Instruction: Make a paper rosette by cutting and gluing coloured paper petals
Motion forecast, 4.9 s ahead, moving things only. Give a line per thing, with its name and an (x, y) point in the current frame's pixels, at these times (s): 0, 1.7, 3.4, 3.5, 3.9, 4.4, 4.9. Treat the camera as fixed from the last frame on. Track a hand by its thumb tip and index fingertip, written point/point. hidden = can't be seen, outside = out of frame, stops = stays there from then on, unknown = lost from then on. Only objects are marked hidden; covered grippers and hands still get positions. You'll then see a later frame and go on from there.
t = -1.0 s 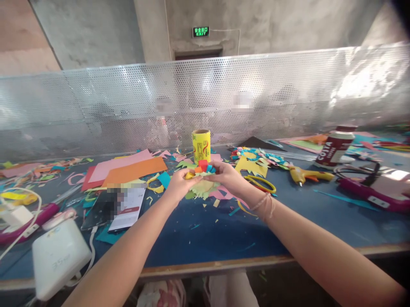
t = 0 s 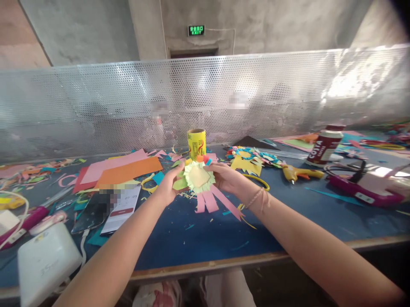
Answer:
paper rosette with pink ribbon tails: (198, 177) (191, 182) (183, 187) stops
red-handled scissors: hidden (245, 186) (252, 146) (244, 149) (224, 161) (220, 163) (213, 167)
yellow paper sheet with round cutout: (246, 165) (246, 165) (219, 135) (202, 138) (181, 151) (176, 157) (164, 161)
left hand: (185, 163)/(190, 166) (187, 179)/(181, 172) (189, 174)/(182, 167) (191, 171)/(186, 167) (195, 172)/(193, 170) (190, 165)/(184, 173) (178, 164)/(172, 169)
right hand: (202, 166)/(199, 163) (243, 181)/(246, 178) (234, 146)/(247, 142) (222, 152)/(235, 148) (205, 163)/(216, 159) (199, 169)/(211, 163) (198, 167)/(207, 164)

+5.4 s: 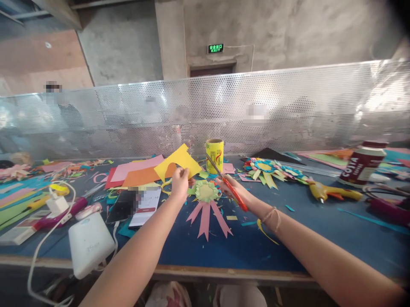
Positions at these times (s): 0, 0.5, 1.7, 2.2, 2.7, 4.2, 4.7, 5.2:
red-handled scissors: (226, 182) (218, 188) (220, 189) (219, 185) (220, 188) (221, 186) (237, 185) (238, 184)
yellow paper sheet with round cutout: (179, 160) (176, 159) (184, 158) (186, 159) hidden (192, 165) (178, 160) (193, 163)
left hand: (189, 167)/(186, 172) (188, 166)/(184, 170) (198, 167)/(193, 170) (203, 169)/(196, 173) unknown
right hand: (215, 182)/(217, 183) (209, 192)/(210, 187) (209, 187)/(218, 194) (210, 184)/(215, 191) (209, 186)/(217, 194) (210, 184)/(215, 191) (224, 190)/(229, 190) (226, 188)/(227, 183)

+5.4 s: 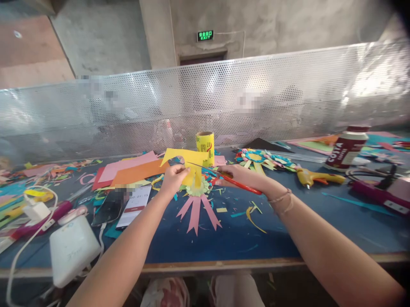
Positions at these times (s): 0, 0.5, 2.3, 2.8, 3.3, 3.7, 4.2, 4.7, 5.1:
red-handled scissors: (227, 178) (228, 179) hidden (237, 192) stops
cut yellow paper strip: hidden hidden (195, 187) (196, 185) (188, 170) (188, 170) (196, 174) (199, 178) (200, 184)
left hand: (190, 169)/(187, 176) (193, 169)/(191, 173) (196, 190)/(193, 182) (191, 186)/(193, 183) (189, 172)/(185, 170) (191, 173)/(185, 169) (196, 176)/(196, 174) (201, 176)/(199, 175) (199, 175)/(198, 179)

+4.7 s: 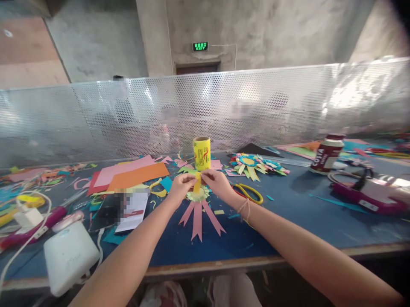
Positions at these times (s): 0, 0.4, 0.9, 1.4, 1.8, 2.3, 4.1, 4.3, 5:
cut yellow paper strip: (197, 182) (199, 188) (199, 189) (200, 189) (196, 186) (195, 181) (185, 184) (185, 182) (179, 179)
left hand: (200, 180)/(197, 179) (197, 179)/(197, 183) (198, 180)/(198, 184) (200, 181)/(199, 184) (195, 178)/(193, 180) (194, 178)/(191, 175) (190, 185)/(186, 185) (184, 183)/(185, 188) (175, 175)/(172, 176)
right hand: (202, 176)/(199, 178) (200, 180)/(195, 182) (202, 181)/(199, 184) (204, 180)/(201, 183) (219, 173)/(218, 178) (204, 181)/(197, 179) (208, 179)/(211, 176) (206, 184)/(208, 180) (204, 179)/(208, 176)

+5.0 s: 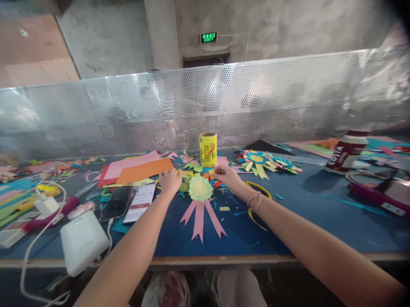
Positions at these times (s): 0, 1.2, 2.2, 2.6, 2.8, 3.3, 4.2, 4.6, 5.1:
paper rosette with pink ribbon tails: (200, 188) (208, 166) (200, 170) stops
small yellow paper petal: (212, 172) (230, 150) (216, 166) hidden hidden hidden hidden hidden hidden
left hand: (180, 170)/(178, 171) (202, 171)/(199, 168) (195, 172)/(189, 167) (198, 174)/(194, 166) stops
right hand: (210, 175)/(214, 172) (229, 150)/(232, 151) (215, 169)/(215, 163) (215, 170)/(218, 166) (215, 171)/(216, 167) (215, 172)/(213, 166) (216, 171)/(216, 166) stops

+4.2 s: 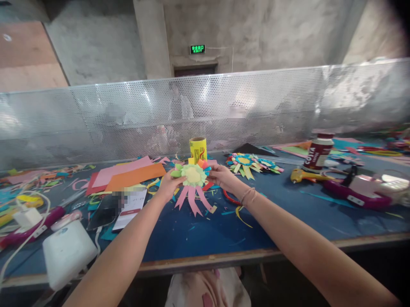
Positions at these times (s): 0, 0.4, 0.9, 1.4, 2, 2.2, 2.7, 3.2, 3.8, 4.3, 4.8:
paper rosette with pink ribbon tails: (193, 175) (191, 175) (191, 174) (190, 174) (190, 172) (190, 171) (189, 170) (191, 170) (189, 169) (190, 169) (183, 180)
left hand: (188, 177)/(184, 169) (187, 176)/(183, 170) (187, 176)/(183, 171) (187, 176)/(183, 171) (186, 174)/(181, 169) (186, 174)/(181, 168) (185, 173)/(181, 167) (188, 176)/(181, 166) (187, 175)/(180, 166) (187, 175)/(181, 167) (184, 182)/(172, 168)

